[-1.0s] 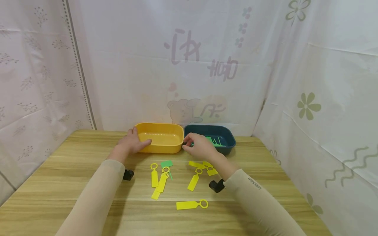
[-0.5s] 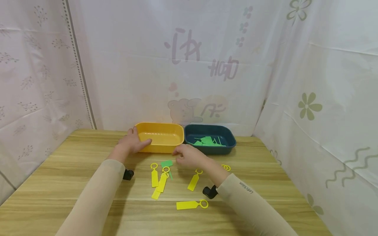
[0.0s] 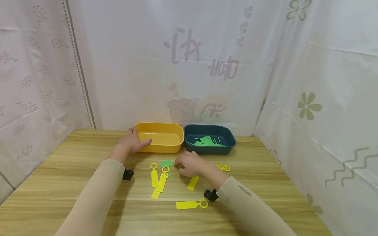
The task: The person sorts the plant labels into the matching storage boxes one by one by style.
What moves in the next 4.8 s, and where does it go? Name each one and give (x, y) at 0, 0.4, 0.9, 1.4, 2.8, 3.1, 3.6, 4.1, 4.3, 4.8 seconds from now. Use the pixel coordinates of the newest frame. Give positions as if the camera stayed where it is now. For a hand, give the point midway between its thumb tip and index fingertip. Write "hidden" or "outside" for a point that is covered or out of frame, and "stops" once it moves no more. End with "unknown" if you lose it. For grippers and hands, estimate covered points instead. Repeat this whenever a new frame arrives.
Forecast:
green T-shaped plant label: (167, 165) (167, 165) (179, 168) (180, 168) (186, 151) (193, 139) (210, 133) hidden hidden hidden
right hand: (184, 169) (182, 167) (189, 171) (186, 173) (189, 156) (196, 143) (213, 136) (218, 138) stops

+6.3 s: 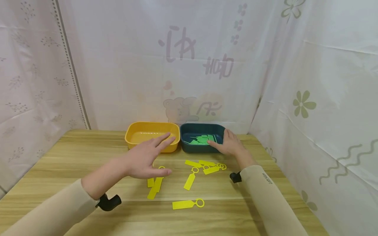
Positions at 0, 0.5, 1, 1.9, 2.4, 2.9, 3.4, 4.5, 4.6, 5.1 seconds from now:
yellow ring-top plant label: (158, 183) (158, 183) (158, 183) (158, 183) (158, 183) (158, 183) (158, 184) (162, 176) (163, 176) (167, 156)
yellow ring-top plant label: (151, 182) (151, 182) (151, 182) (151, 182) (151, 182) (150, 176) (150, 183) (162, 172) stops
left hand: (180, 153) (183, 175) (180, 174) (164, 164) (165, 168) (160, 174) (165, 178) (163, 180) (163, 178) (167, 160)

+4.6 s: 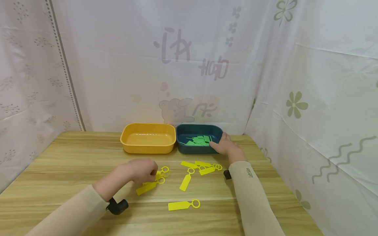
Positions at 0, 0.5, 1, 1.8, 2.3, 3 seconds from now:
yellow ring-top plant label: (158, 176) (163, 156) (161, 134) (152, 121) (153, 143) (153, 143)
left hand: (159, 179) (162, 161) (162, 139) (155, 125) (153, 124) (162, 136)

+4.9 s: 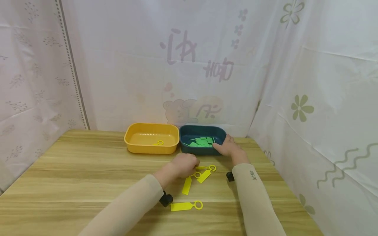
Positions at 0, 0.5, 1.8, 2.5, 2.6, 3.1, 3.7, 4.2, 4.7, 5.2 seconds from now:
yellow ring-top plant label: (203, 168) (202, 165) (194, 140) (181, 125) (179, 123) (167, 117) (157, 116) (157, 117) (160, 142) (160, 142)
yellow ring-top plant label: (206, 174) (205, 174) (201, 147) (187, 133) (185, 134) (172, 125) (160, 123) (161, 123) (160, 143) (160, 143)
left hand: (201, 170) (201, 165) (192, 143) (180, 130) (177, 128) (166, 123) (159, 122) (159, 124) (159, 126) (163, 129)

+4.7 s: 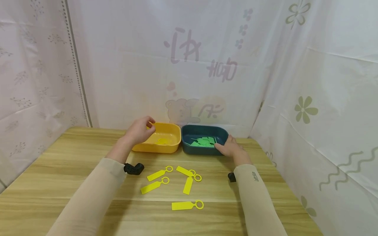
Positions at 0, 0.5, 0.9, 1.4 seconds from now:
left hand: (162, 126) (165, 128) (173, 135) (189, 153)

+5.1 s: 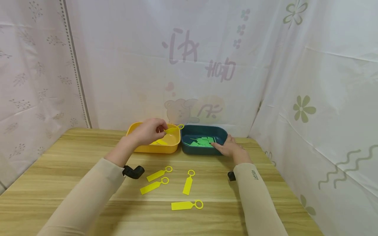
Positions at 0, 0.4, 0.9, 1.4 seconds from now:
yellow ring-top plant label: (172, 129) (158, 141) (158, 141) hidden
left hand: (172, 134) (162, 129) (161, 132) (174, 144)

